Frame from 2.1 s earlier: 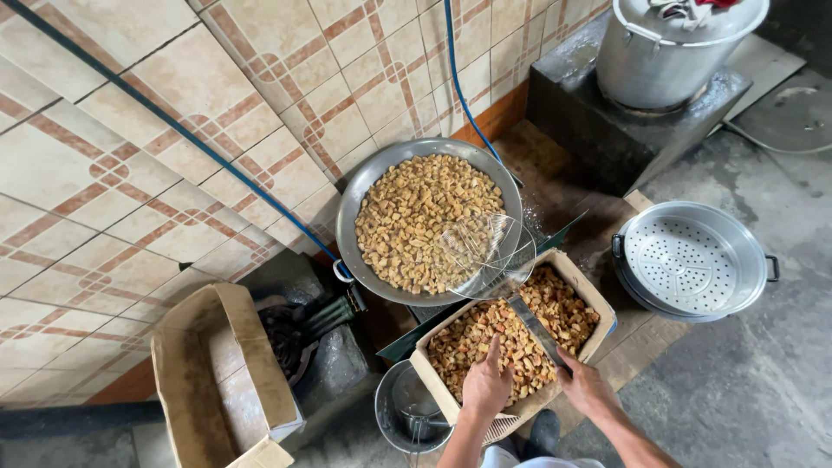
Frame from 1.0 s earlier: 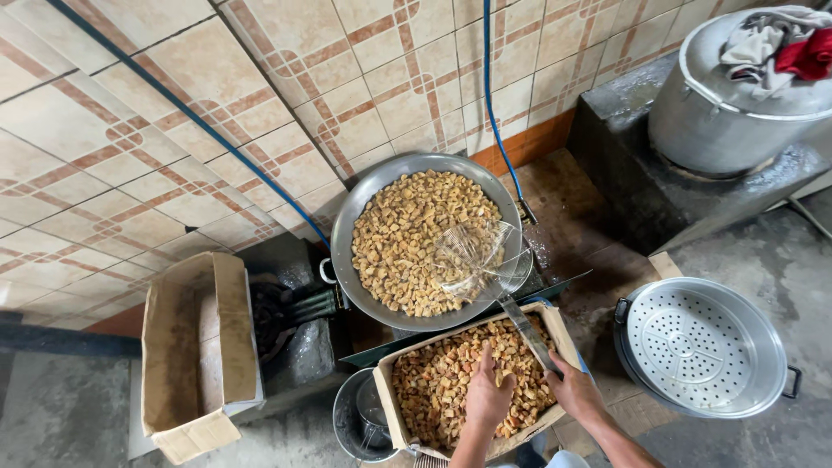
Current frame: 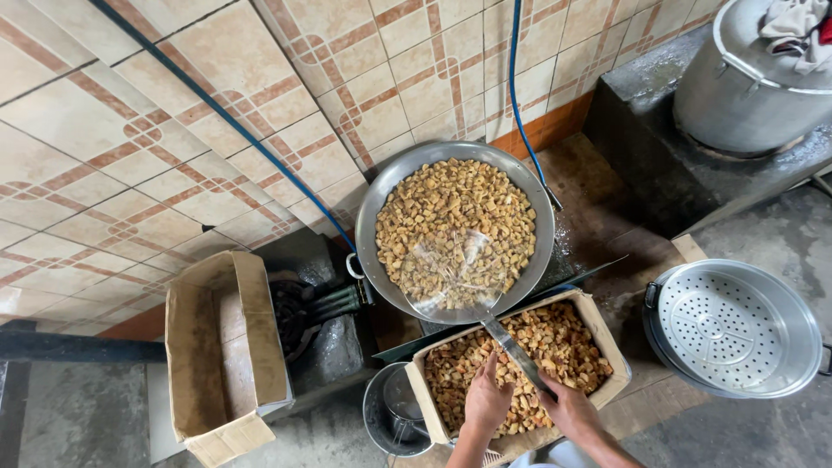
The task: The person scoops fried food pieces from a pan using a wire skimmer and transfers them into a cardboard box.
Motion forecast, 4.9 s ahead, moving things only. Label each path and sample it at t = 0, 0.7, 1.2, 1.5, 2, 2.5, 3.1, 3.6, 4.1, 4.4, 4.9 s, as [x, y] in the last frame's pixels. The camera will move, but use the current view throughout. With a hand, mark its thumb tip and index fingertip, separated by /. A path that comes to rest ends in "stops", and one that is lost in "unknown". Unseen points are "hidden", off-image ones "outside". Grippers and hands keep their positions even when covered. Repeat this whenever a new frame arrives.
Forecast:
long-handled wire skimmer: [473, 296] [507, 298] [525, 278] [516, 249] [505, 226] [481, 215] [436, 214] [417, 231] [417, 245] [418, 266] [448, 277]
left hand: [511, 382]/[490, 349] [522, 387]/[517, 371] [543, 384]/[531, 359] [539, 371]/[527, 347] [500, 342]/[490, 313] [460, 339]/[447, 311] [435, 339]/[425, 313] [432, 344]/[421, 319] [431, 353]/[418, 327] [432, 353]/[418, 323] [459, 364]/[437, 328]
right hand: [542, 396]/[543, 371] [564, 400]/[573, 373] [582, 383]/[587, 358] [577, 348]/[582, 328] [555, 307]/[560, 291] [519, 280]/[526, 269] [477, 267]/[483, 257] [473, 276]/[474, 262] [472, 284]/[472, 271] [485, 313]/[482, 294] [523, 330]/[522, 307]

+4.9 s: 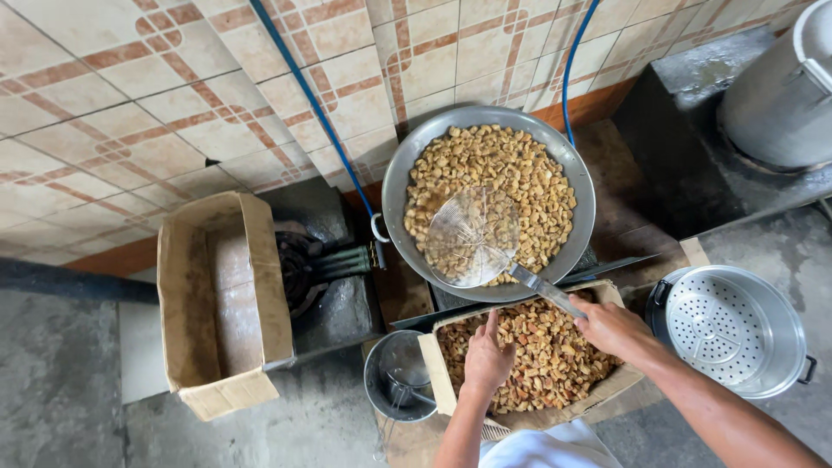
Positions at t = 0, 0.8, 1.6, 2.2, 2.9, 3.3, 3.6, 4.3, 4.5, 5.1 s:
long-handled wire skimmer: [499, 257] [551, 259] [558, 239] [533, 202] [481, 220] [484, 235] [498, 237] [543, 263] [545, 259] [568, 238]
left hand: [513, 349]/[489, 310] [583, 355]/[550, 318] [587, 342]/[559, 305] [535, 322]/[514, 284] [484, 313]/[463, 279] [480, 337]/[460, 302] [496, 344]/[471, 306] [570, 339]/[538, 302] [585, 344]/[553, 307] [598, 344]/[563, 307]
right hand: [580, 321]/[576, 297] [642, 305]/[629, 286] [618, 308]/[619, 287] [577, 272]/[583, 258] [530, 279]/[529, 264] [555, 290]/[550, 275] [570, 291]/[564, 273] [633, 312]/[619, 292] [614, 295]/[603, 275] [652, 305]/[647, 286]

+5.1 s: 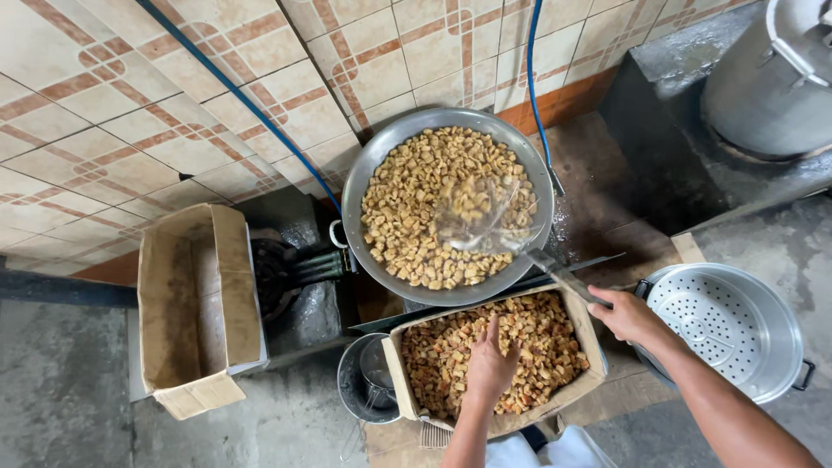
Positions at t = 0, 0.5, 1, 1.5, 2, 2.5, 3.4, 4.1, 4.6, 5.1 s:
long-handled wire skimmer: [512, 239] [496, 214] [453, 211] [434, 233] [447, 259] [479, 254] [511, 254] [481, 200] [446, 218] [449, 251]
left hand: [519, 348]/[489, 311] [490, 309]/[471, 270] [434, 316]/[422, 282] [421, 327]/[406, 294] [441, 340]/[422, 302] [469, 355]/[443, 318] [525, 358]/[498, 317] [467, 336]/[449, 296] [437, 323]/[423, 287] [444, 343]/[429, 302]
right hand: [591, 308]/[591, 288] [545, 282]/[551, 265] [495, 276]/[502, 263] [485, 293]/[491, 278] [520, 312]/[517, 292] [559, 298]/[552, 277] [589, 314]/[587, 294] [521, 270]/[529, 255] [486, 284]/[492, 271] [503, 309]/[506, 292]

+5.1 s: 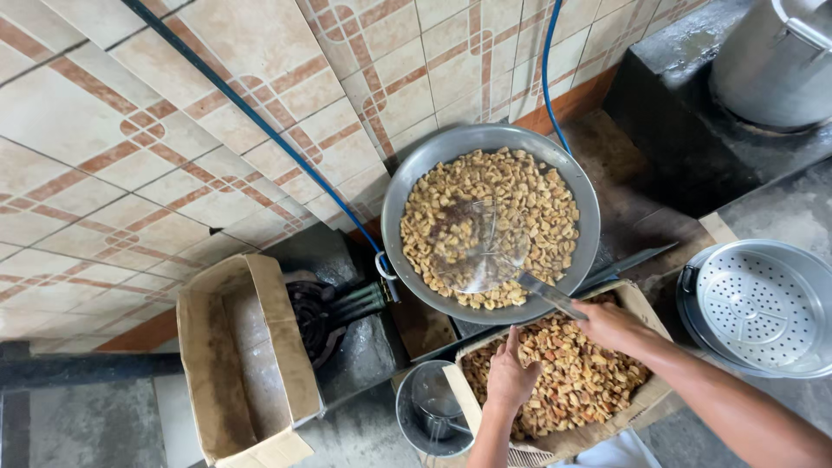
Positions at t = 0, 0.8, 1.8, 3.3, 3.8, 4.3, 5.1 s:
long-handled wire skimmer: [510, 269] [549, 294] [594, 204] [554, 254] [575, 176] [555, 213] [534, 252]
left hand: [537, 368]/[508, 326] [651, 394]/[604, 356] [695, 367]/[685, 344] [646, 364]/[606, 345] [732, 283]/[668, 274] [682, 278]/[650, 273] [692, 309]/[639, 313]
right hand: [582, 322]/[578, 303] [593, 337]/[599, 323] [638, 319]/[645, 294] [591, 337]/[594, 336] [649, 270]/[648, 247] [611, 274]/[614, 266] [622, 316]/[619, 313]

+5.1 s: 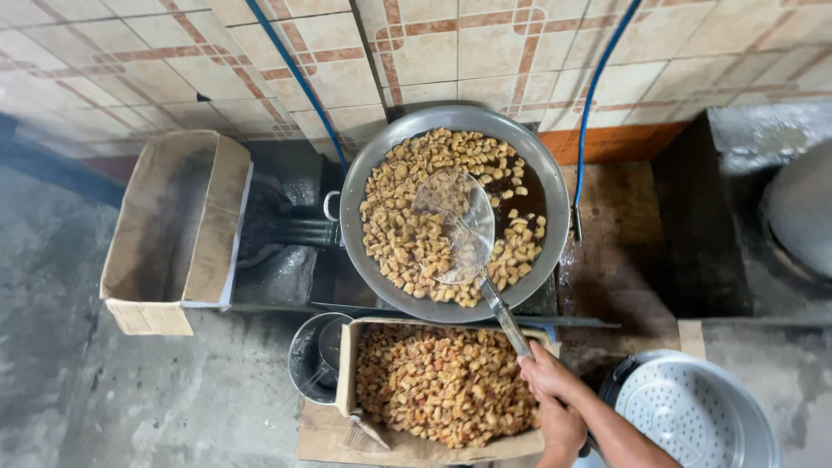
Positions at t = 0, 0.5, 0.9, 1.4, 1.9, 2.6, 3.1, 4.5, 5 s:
long-handled wire skimmer: [473, 260] [503, 221] [528, 144] [507, 208] [486, 232] [479, 153] [469, 159] [513, 172] [531, 219]
left hand: [578, 388]/[529, 365] [640, 312]/[601, 300] [646, 232]/[635, 229] [650, 297]/[599, 282] [629, 324]/[576, 315] [663, 179]/[646, 178] [590, 165]/[600, 157] [646, 294]/[617, 279] [597, 344]/[566, 319]
right hand: [519, 360]/[520, 357] [572, 299]/[574, 289] [590, 222]/[593, 216] [578, 287]/[582, 277] [563, 308]/[567, 309] [592, 196]/[583, 180] [559, 180]/[548, 175] [581, 276]/[587, 267] [544, 314]/[555, 308]

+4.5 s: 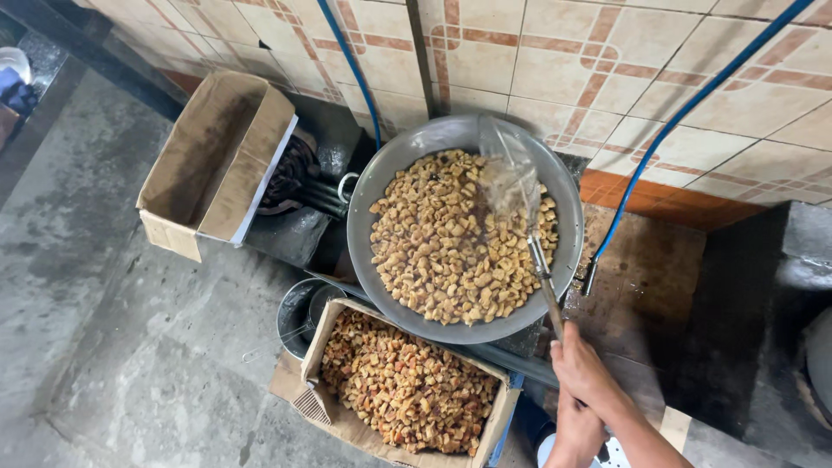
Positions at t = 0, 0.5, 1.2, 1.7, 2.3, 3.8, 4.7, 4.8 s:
long-handled wire skimmer: [525, 214] [530, 266] [452, 270] [487, 285] [496, 306] [490, 321] [387, 275] [393, 276]
left hand: [607, 390]/[588, 362] [539, 418]/[520, 380] [446, 429]/[423, 382] [486, 446]/[481, 412] [443, 449]/[449, 417] outside/[390, 454] [261, 370]/[288, 324] [280, 366]/[301, 321]
right hand: [556, 342]/[567, 335] [511, 361]/[525, 359] [431, 374]/[433, 376] [468, 381]/[475, 383] [444, 385]/[460, 387] [407, 399]/[426, 402] [312, 325]/[316, 327] [320, 325]/[323, 327]

